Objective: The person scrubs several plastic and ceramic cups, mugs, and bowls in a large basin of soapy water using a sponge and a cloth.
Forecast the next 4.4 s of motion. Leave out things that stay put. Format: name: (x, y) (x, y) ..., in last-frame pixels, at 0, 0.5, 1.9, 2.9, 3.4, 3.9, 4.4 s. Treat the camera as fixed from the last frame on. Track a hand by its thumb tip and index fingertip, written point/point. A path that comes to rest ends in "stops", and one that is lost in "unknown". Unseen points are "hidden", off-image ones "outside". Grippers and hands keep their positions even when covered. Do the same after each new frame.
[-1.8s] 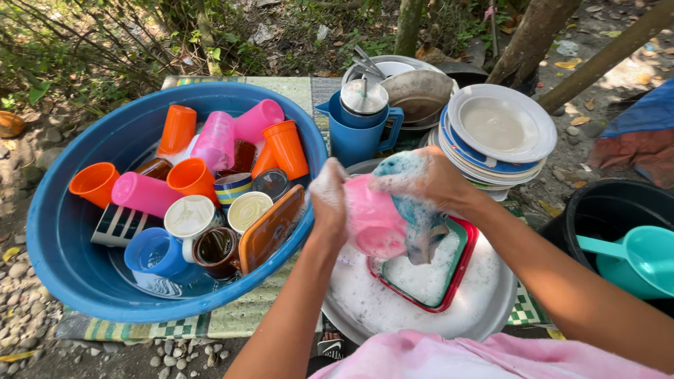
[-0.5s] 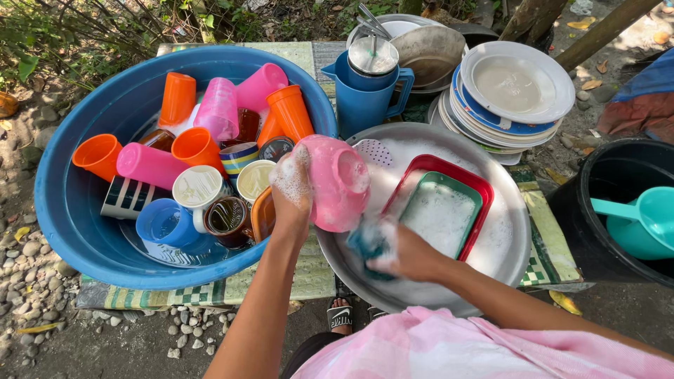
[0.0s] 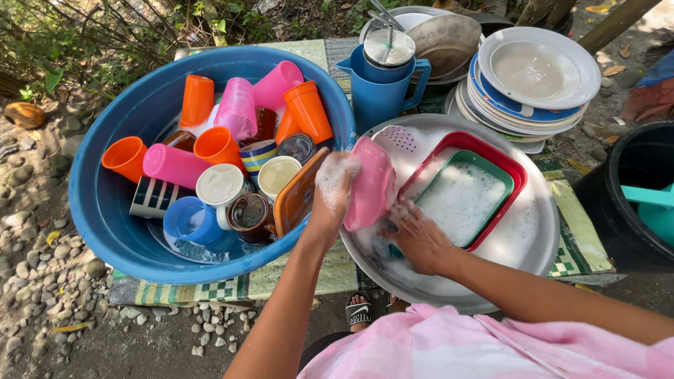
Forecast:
pink plastic bowl: (365, 185) (392, 182) (421, 158) (476, 156) (453, 183) (419, 187) (437, 190)
teal dishcloth: (394, 240) (435, 190) (465, 144) (513, 171) (513, 176) (440, 237) (449, 240)
left hand: (351, 168)/(355, 166) (385, 170)/(388, 157) (400, 145)/(410, 139) (496, 150)/(473, 136) (455, 152)/(443, 158) (410, 154)/(410, 159) (428, 174)/(425, 173)
right hand: (412, 251)/(383, 235) (437, 189)/(460, 147) (454, 106)/(456, 100) (489, 127)/(474, 130) (510, 142)/(512, 135) (469, 240)/(474, 214) (457, 260)/(452, 221)

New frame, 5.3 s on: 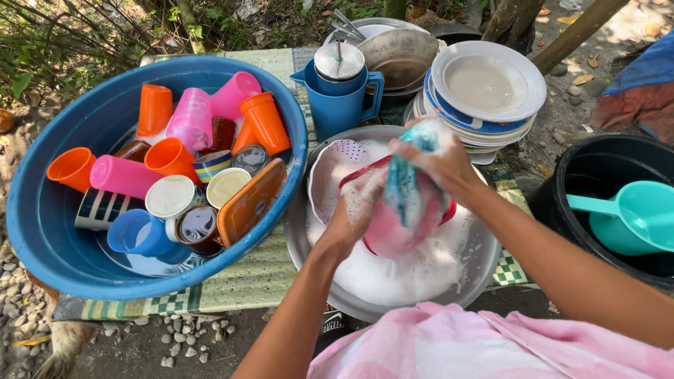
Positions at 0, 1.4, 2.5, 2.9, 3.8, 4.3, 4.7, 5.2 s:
pink plastic bowl: (402, 219) (367, 196) (348, 160) (378, 205) (364, 220) (368, 204) (381, 202) (404, 223)
teal dishcloth: (409, 168) (417, 172) (376, 176) (390, 136) (401, 190) (407, 262) (410, 248) (389, 160)
left hand: (381, 178)/(395, 174) (320, 163)/(343, 157) (349, 157)/(361, 158) (347, 143)/(365, 163) (346, 168)/(355, 184) (361, 177)/(358, 187) (370, 195)/(370, 200) (384, 196)/(391, 194)
right hand: (398, 145)/(410, 126) (405, 162)/(386, 130) (367, 185)/(372, 142) (367, 147)/(380, 121) (382, 174)/(402, 161) (417, 286)/(418, 247) (420, 266)/(422, 234) (379, 189)/(387, 140)

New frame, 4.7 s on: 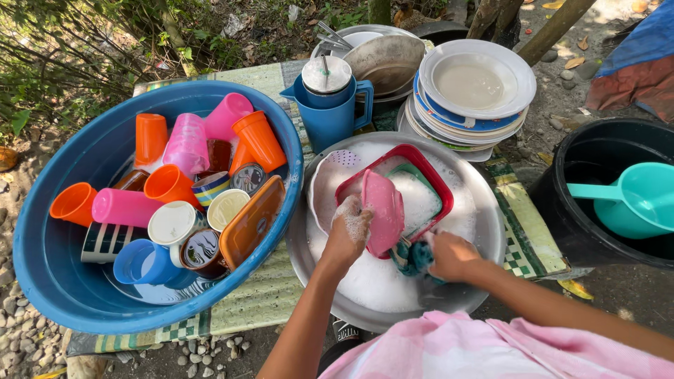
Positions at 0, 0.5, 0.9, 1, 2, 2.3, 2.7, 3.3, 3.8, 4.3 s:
pink plastic bowl: (381, 214) (406, 233) (379, 203) (382, 221) (375, 214) (378, 188) (385, 232) (357, 173) (339, 222) (322, 184)
teal dishcloth: (414, 256) (385, 174) (403, 175) (375, 191) (411, 175) (424, 162) (402, 175) (414, 178) (352, 191) (375, 200)
left hand: (370, 207)/(370, 212) (383, 207)/(391, 205) (368, 191)/(375, 191) (367, 198)/(373, 190) (365, 189)/(376, 163) (349, 166)/(359, 167) (408, 231)/(400, 187) (334, 143)/(331, 145) (325, 167)/(339, 176) (261, 166)/(294, 165)
right hand: (426, 273)/(425, 241) (377, 204)/(382, 154) (393, 160)/(389, 123) (355, 210)/(365, 169) (392, 175)/(386, 147) (417, 133)/(414, 115) (383, 195)/(374, 163) (417, 144)/(411, 157) (339, 191)/(364, 150) (371, 171)/(375, 163)

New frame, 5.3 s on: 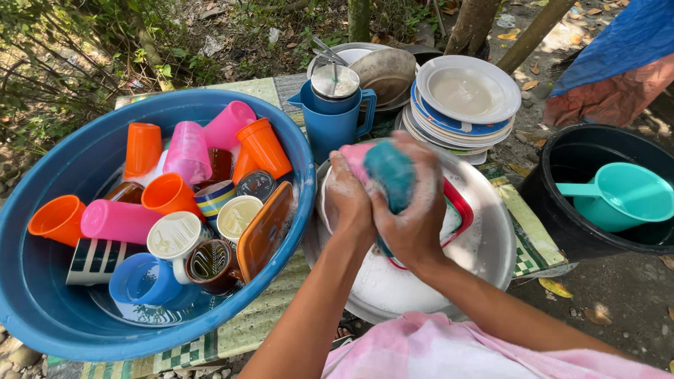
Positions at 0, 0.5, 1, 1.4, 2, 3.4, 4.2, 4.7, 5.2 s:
pink plastic bowl: (358, 163) (371, 198) (352, 195) (367, 229) (341, 224) (431, 177) (414, 178) (392, 169) (345, 161)
teal dishcloth: (390, 177) (425, 176) (386, 221) (422, 257) (363, 280) (410, 186) (394, 179) (385, 197) (348, 204)
left hand: (333, 155)/(360, 156) (326, 153)/(337, 177) (335, 191)/(352, 192) (341, 222)/(332, 200) (320, 200)/(296, 195) (379, 189)/(372, 181) (374, 171)/(370, 172) (342, 180)/(349, 175) (297, 163)/(312, 159)
right hand: (374, 181)/(400, 151) (409, 168)/(393, 154) (397, 241)/(386, 196) (410, 273)/(407, 237) (372, 299)/(355, 262) (427, 240)/(403, 165) (421, 221)/(389, 186) (394, 216)/(366, 190) (348, 210)/(325, 195)

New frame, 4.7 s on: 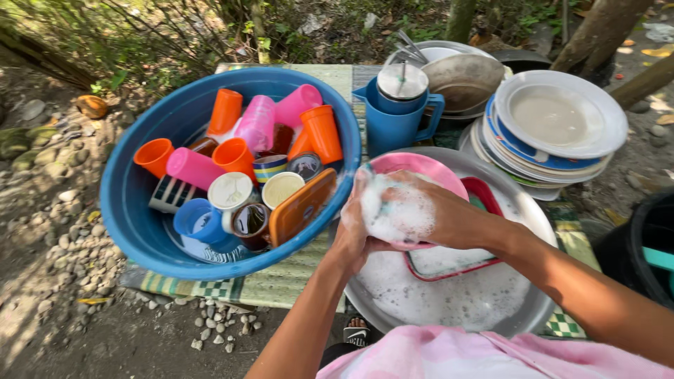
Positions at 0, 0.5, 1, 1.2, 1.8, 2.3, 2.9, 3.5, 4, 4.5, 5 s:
pink plastic bowl: (419, 184) (367, 164) (400, 168) (417, 166) (412, 180) (398, 156) (401, 161) (400, 222) (426, 214) (435, 199) (452, 211)
teal dishcloth: (392, 211) (356, 206) (420, 231) (415, 216) (426, 230) (408, 203) (421, 209) (438, 243) (423, 222) (460, 261) (480, 298)
left hand: (362, 182)/(377, 178) (316, 156)/(341, 154) (370, 155)/(372, 151) (386, 154)/(395, 151) (382, 152)/(397, 154) (399, 167)/(395, 170) (386, 158)/(388, 167) (377, 200)/(393, 175) (406, 175)/(406, 169) (398, 200)/(408, 159) (438, 206)/(409, 185)
right hand: (395, 231)/(375, 198) (354, 212)/(338, 192) (412, 216)/(397, 204) (410, 209)/(401, 179) (415, 244)/(402, 213) (383, 225)/(390, 162) (407, 228)/(400, 187) (460, 268)/(420, 244) (438, 254)/(413, 198) (486, 285)/(453, 251) (503, 318)/(476, 292)

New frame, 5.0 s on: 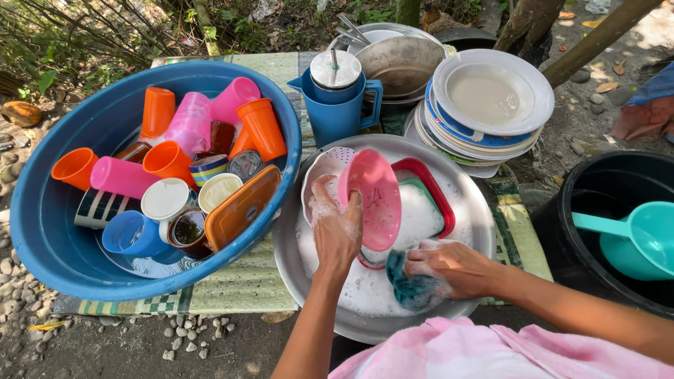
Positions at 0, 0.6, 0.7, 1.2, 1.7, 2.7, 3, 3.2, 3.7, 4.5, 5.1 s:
pink plastic bowl: (372, 199) (323, 206) (320, 210) (361, 210) (314, 177) (355, 195) (294, 182) (273, 174) (258, 144) (240, 168) (240, 168)
teal dishcloth: (413, 278) (379, 293) (368, 277) (297, 216) (296, 203) (354, 243) (358, 249) (354, 245) (344, 253) (395, 218) (383, 247)
red rectangular container: (405, 211) (405, 211) (405, 211) (405, 211) (405, 211) (405, 211) (405, 211) (405, 211) (405, 211) (397, 224) (391, 228)
green rectangular container: (405, 218) (405, 218) (405, 218) (405, 218) (405, 218) (405, 218) (405, 218) (405, 218) (405, 218) (387, 231) (390, 240)
left hand: (357, 195)/(330, 176) (334, 229)/(290, 193) (329, 232)/(286, 195) (284, 194)/(321, 196) (261, 171)/(279, 160) (309, 206)/(342, 192) (239, 193)/(241, 149) (214, 187)/(236, 176) (234, 170)/(253, 155) (347, 258)/(340, 256) (344, 247)/(347, 212)
right hand: (435, 295)/(409, 273) (387, 302)/(375, 275) (377, 289)/(364, 262) (298, 244)/(299, 197) (289, 220)/(294, 186) (355, 267)/(353, 234) (351, 271)/(360, 237) (354, 266)/(352, 233) (344, 282)/(341, 248) (369, 265)/(386, 222) (394, 277)/(374, 230)

